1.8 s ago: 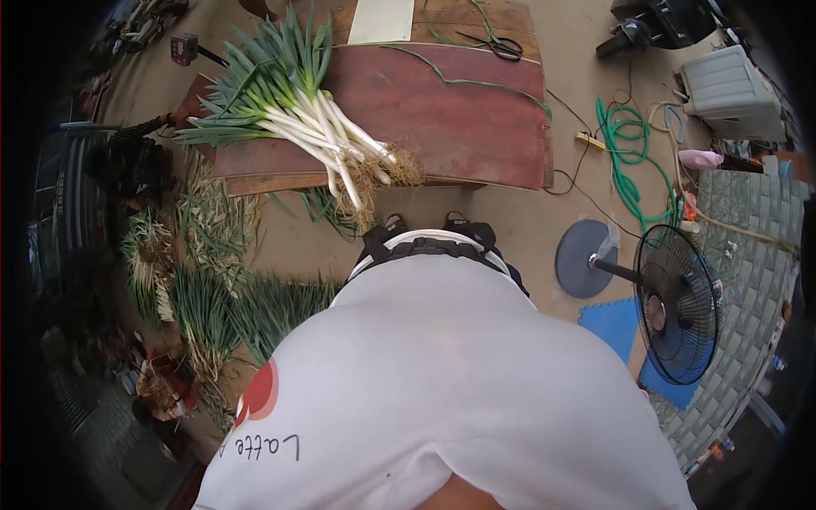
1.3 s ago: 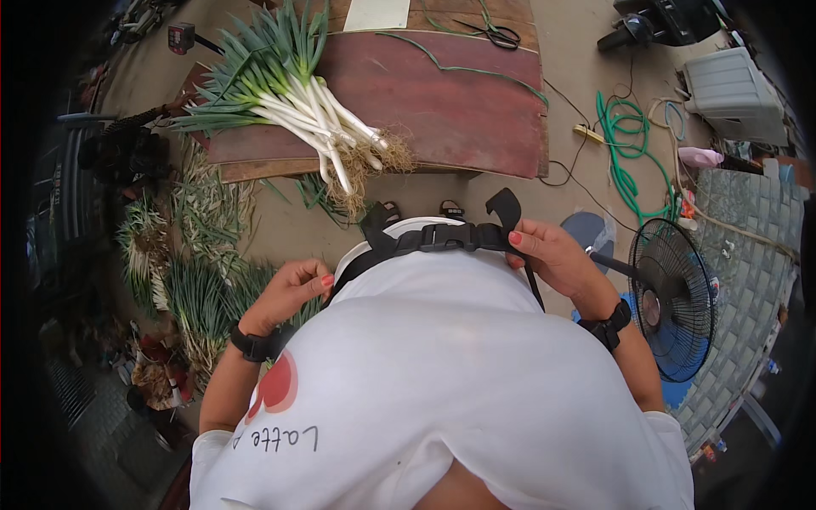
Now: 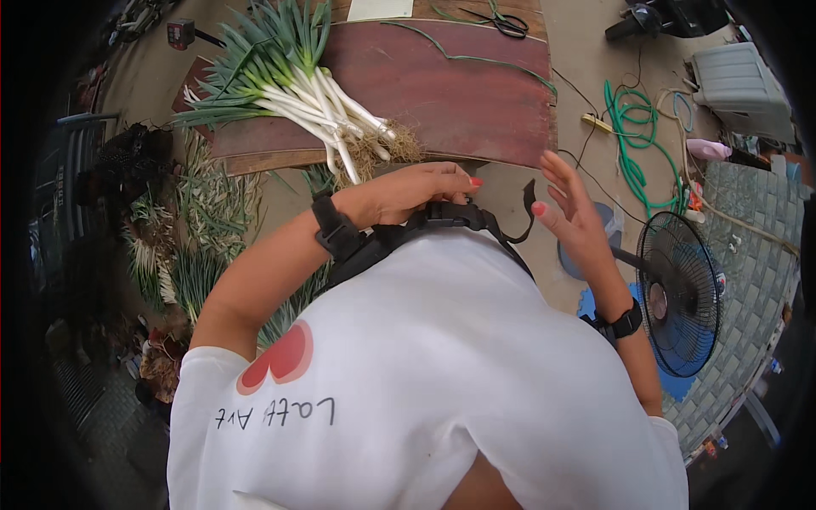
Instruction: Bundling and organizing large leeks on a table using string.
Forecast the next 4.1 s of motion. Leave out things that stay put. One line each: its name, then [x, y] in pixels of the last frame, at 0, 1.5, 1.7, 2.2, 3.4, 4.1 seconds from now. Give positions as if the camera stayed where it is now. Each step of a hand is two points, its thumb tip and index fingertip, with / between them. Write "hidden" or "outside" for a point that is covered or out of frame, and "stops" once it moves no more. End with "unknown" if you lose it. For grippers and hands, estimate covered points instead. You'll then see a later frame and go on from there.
left hand: [472, 186]/[472, 191] [396, 204]/[393, 208] [395, 203]/[393, 209] [403, 202]/[401, 209] [419, 222]/[418, 219] [415, 229]/[422, 217]
right hand: [533, 215]/[547, 164] [474, 251]/[470, 215] [474, 258]/[470, 217] [426, 246]/[425, 218] [442, 242]/[453, 222] [440, 225]/[451, 222]

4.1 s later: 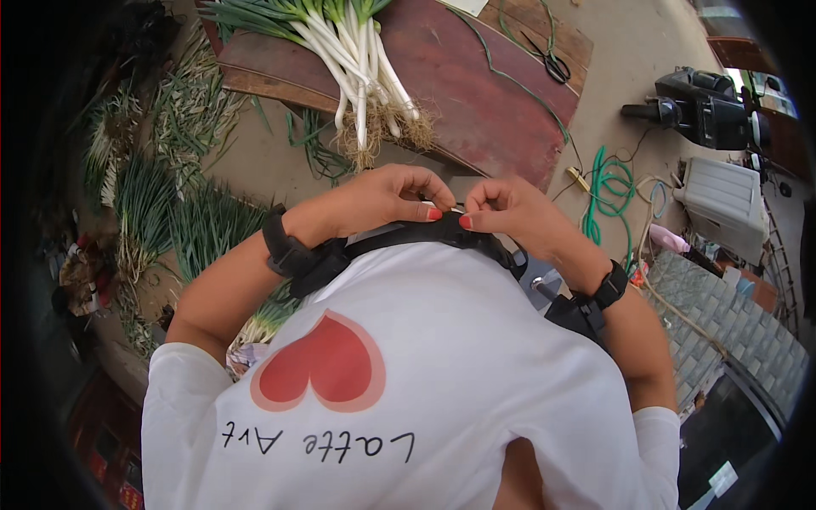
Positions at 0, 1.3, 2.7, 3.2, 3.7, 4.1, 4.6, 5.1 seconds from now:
left hand: [441, 218]/[447, 208] [453, 259]/[449, 229] [461, 260]/[466, 213] [423, 197]/[429, 196] [439, 143]/[434, 131] [411, 214]/[406, 214] [410, 181]/[410, 185] [463, 203]/[469, 199]
right hand: [465, 223]/[472, 224] [455, 247]/[463, 226] [493, 191]/[503, 219] [504, 145]/[504, 164] [507, 142]/[489, 155] [516, 141]/[495, 153] [482, 225]/[486, 167] [475, 241]/[480, 185]

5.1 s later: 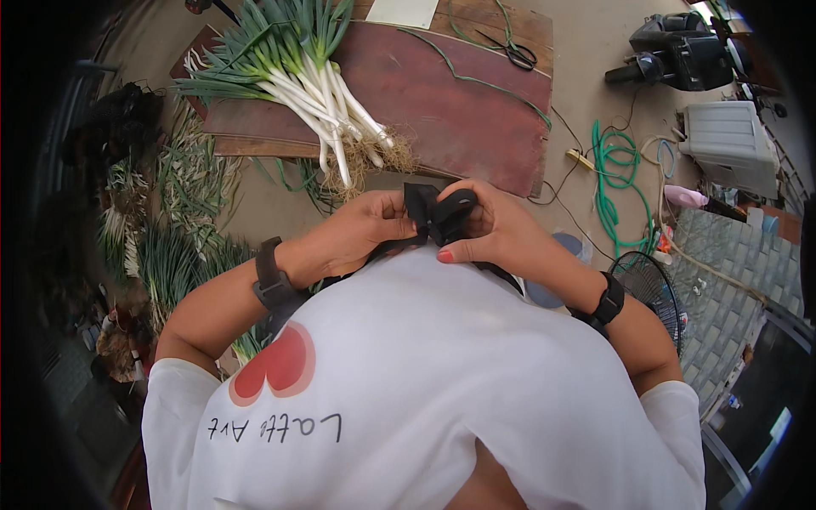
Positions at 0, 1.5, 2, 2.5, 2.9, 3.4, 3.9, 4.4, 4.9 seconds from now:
left hand: [426, 226]/[433, 221] [439, 248]/[441, 236] [437, 253]/[440, 239] [441, 241]/[442, 227] [439, 252]/[438, 244] [415, 262]/[424, 234] [410, 251]/[417, 238] [442, 235]/[445, 230] [440, 240]/[436, 241]
right hand: [443, 260]/[441, 204] [456, 246]/[454, 234] [455, 247]/[454, 237] [456, 239]/[462, 230] [454, 240]/[454, 232] [463, 242]/[465, 232] [464, 232]/[465, 226] [458, 228]/[461, 219] [455, 231]/[450, 228]

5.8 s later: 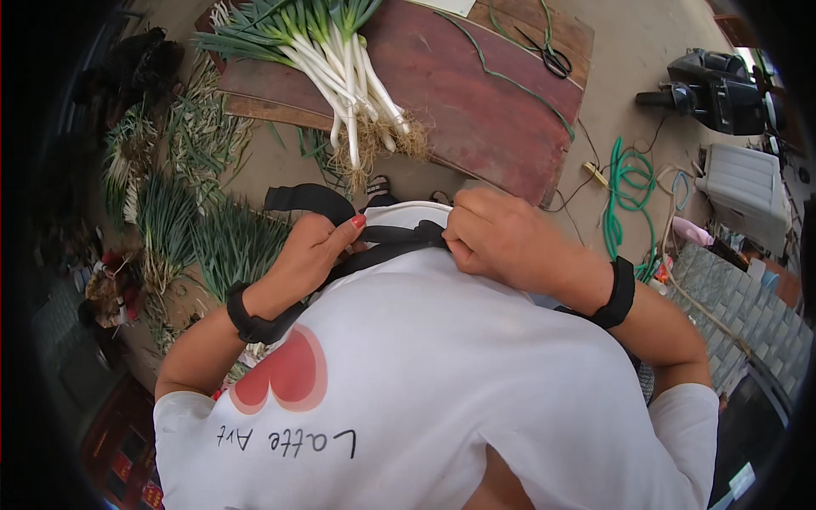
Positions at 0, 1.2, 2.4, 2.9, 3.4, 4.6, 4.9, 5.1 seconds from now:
left hand: [367, 221]/[358, 246] [311, 234]/[323, 276] [333, 324]/[339, 322] [317, 294]/[325, 290] [525, 287]/[511, 263] [494, 290]/[490, 272] [490, 268]/[471, 260] [491, 250]/[470, 248]
right hand: [457, 235]/[466, 233] [423, 264]/[415, 236] [540, 299]/[530, 298] [561, 307]/[557, 312] [544, 283]/[538, 274] [522, 291]/[511, 291] [506, 289]/[499, 285] [498, 273]/[493, 266]

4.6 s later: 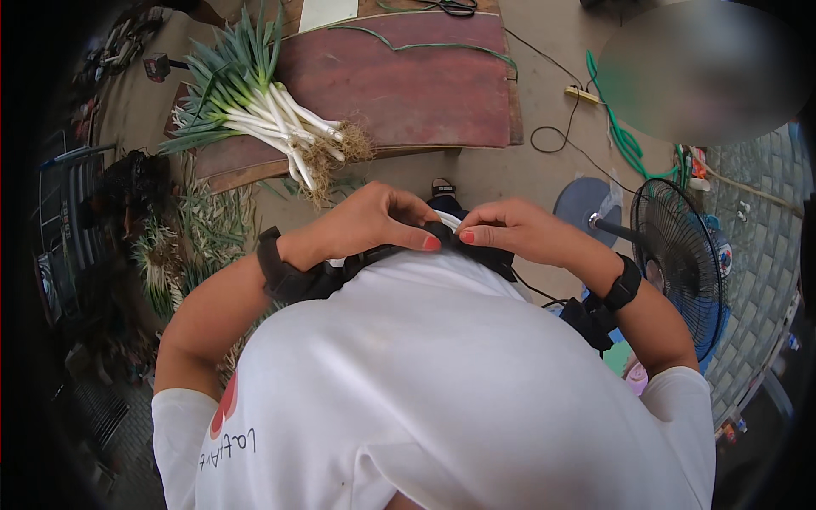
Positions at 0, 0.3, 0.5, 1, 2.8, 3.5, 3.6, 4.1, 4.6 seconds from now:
left hand: [431, 244]/[433, 227] [427, 224]/[419, 225] [426, 206]/[414, 214] [433, 236]/[427, 227] [437, 246]/[447, 233] [426, 247]/[440, 230] [420, 242]/[429, 228] [408, 206]/[404, 194] [426, 214]/[423, 208]
right hand: [468, 233]/[467, 239] [457, 239]/[459, 238] [447, 226]/[447, 222] [463, 222]/[464, 216] [453, 233]/[453, 223] [443, 218]/[444, 215] [440, 207]/[441, 204] [431, 201]/[429, 198] [441, 203]/[445, 193]

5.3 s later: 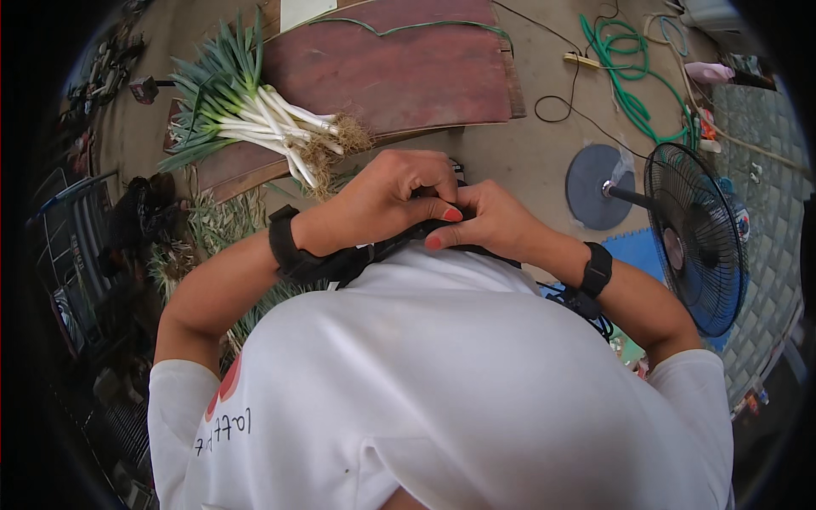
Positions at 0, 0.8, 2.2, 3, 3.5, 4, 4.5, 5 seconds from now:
left hand: [449, 212]/[441, 203] [443, 203]/[435, 195] [339, 298]/[346, 294] [361, 283]/[362, 275] [316, 229]/[320, 233] [280, 132]/[267, 139] [259, 196]/[271, 192] unknown
right hand: [429, 244]/[433, 229] [485, 230]/[478, 213] [569, 254]/[564, 263] [547, 201]/[543, 201] [408, 137]/[414, 131] [305, 130]/[312, 127] [435, 9]/[443, 18] [510, 317]/[515, 307]

